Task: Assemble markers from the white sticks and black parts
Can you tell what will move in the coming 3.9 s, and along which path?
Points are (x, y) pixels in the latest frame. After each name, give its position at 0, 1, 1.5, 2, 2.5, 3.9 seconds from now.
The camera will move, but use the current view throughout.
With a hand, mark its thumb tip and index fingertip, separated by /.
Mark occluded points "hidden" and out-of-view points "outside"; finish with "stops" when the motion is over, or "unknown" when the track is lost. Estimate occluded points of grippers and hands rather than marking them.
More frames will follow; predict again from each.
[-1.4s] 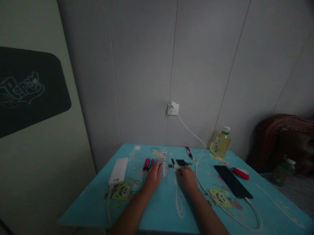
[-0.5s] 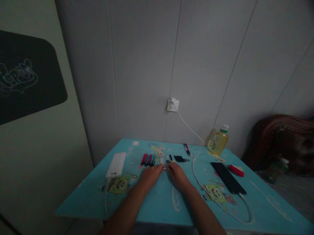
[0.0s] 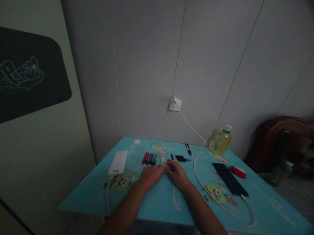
right hand: (168, 169)/(166, 165) (168, 165)/(168, 166) (167, 168)/(166, 163) (173, 162)/(171, 165) (188, 162)/(187, 158) (172, 163)/(172, 163)

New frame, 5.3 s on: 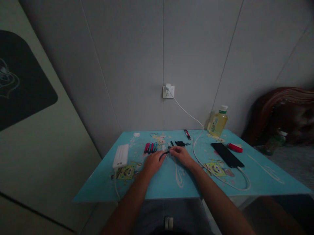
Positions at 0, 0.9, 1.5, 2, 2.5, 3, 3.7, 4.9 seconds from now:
right hand: (171, 151)/(170, 152) (171, 150)/(174, 158) (169, 153)/(171, 160) (167, 155)/(168, 155) (170, 151)/(171, 159) (168, 153)/(168, 154) (169, 153)/(171, 160) (168, 155)/(170, 160)

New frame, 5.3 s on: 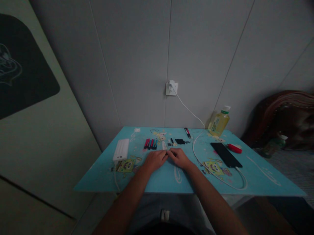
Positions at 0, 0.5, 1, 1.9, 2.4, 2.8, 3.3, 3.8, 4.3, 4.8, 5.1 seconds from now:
right hand: (168, 152)/(170, 158) (168, 153)/(172, 160) (169, 150)/(174, 159) (169, 152)/(173, 160) (171, 149)/(174, 159) (170, 150)/(173, 160) (171, 149)/(174, 159) (170, 148)/(174, 158) (171, 146)/(173, 157) (170, 150)/(174, 160) (170, 147)/(173, 158)

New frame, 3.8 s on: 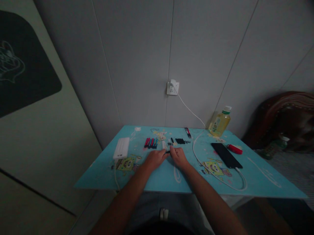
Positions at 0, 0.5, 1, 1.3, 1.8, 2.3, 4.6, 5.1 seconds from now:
blue and black marker: (168, 152) (168, 151) (168, 155) (168, 152) (168, 151) (163, 144) (191, 128) (190, 129)
left hand: (168, 155)/(166, 154) (168, 154)/(165, 154) (169, 156)/(168, 158) (169, 156)/(167, 155) (169, 154)/(166, 153) (161, 143)/(160, 139) unknown
right hand: (170, 147)/(173, 157) (171, 146)/(173, 156) (170, 150)/(174, 159) (170, 147)/(173, 157) (171, 144)/(172, 155) (173, 143)/(170, 149) (194, 133)/(194, 135) (195, 135)/(195, 137)

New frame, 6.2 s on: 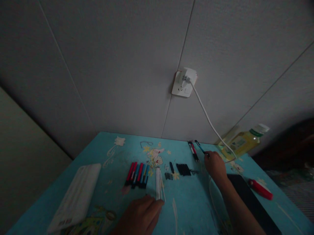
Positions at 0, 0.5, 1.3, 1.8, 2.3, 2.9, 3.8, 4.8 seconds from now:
blue marker barrel with black end: (146, 175) (146, 175) (146, 175) (146, 175) (148, 180) (150, 176) (163, 194) (161, 189)
left hand: (156, 210)/(163, 208) (156, 211)/(162, 211) (155, 210)/(161, 208) (147, 187)/(146, 178) (145, 188)/(146, 184) (145, 185)/(144, 183) (153, 199)/(156, 193) (151, 194)/(154, 191)
right hand: (207, 155)/(205, 153) (202, 156)/(201, 154) (200, 157)/(199, 156) (186, 164)/(182, 160) (170, 170)/(168, 170) (170, 170)/(168, 171) (181, 181)/(177, 179) (178, 193)/(170, 187)

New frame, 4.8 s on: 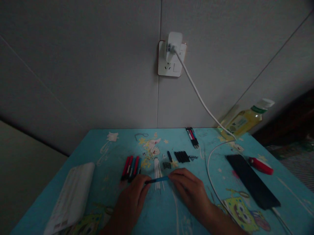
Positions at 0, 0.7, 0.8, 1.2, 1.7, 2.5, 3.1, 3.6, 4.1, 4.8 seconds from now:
blue marker barrel with black end: (158, 180) (158, 189) (156, 190) (139, 180) (147, 184) hidden hidden hidden hidden hidden
thin white stick: (161, 174) (161, 174) (161, 174) (160, 170) (163, 166) (172, 165) (168, 181) (166, 191) (164, 194) (159, 196)
left hand: (148, 185)/(151, 182) (156, 197)/(160, 190) (156, 197)/(159, 189) (143, 185)/(144, 178) (150, 187)/(151, 174) (150, 195)/(153, 199) (158, 204)/(158, 206) (156, 197)/(154, 202) (158, 200)/(156, 204) (158, 199)/(159, 198)
right hand: (176, 182)/(167, 177) (172, 195)/(162, 185) (171, 196)/(159, 186) (164, 184)/(161, 179) (170, 173)/(170, 177) (179, 170)/(177, 173) (168, 185)/(165, 186) (162, 195)/(160, 196) (160, 198)/(158, 195) (164, 196)/(161, 199)

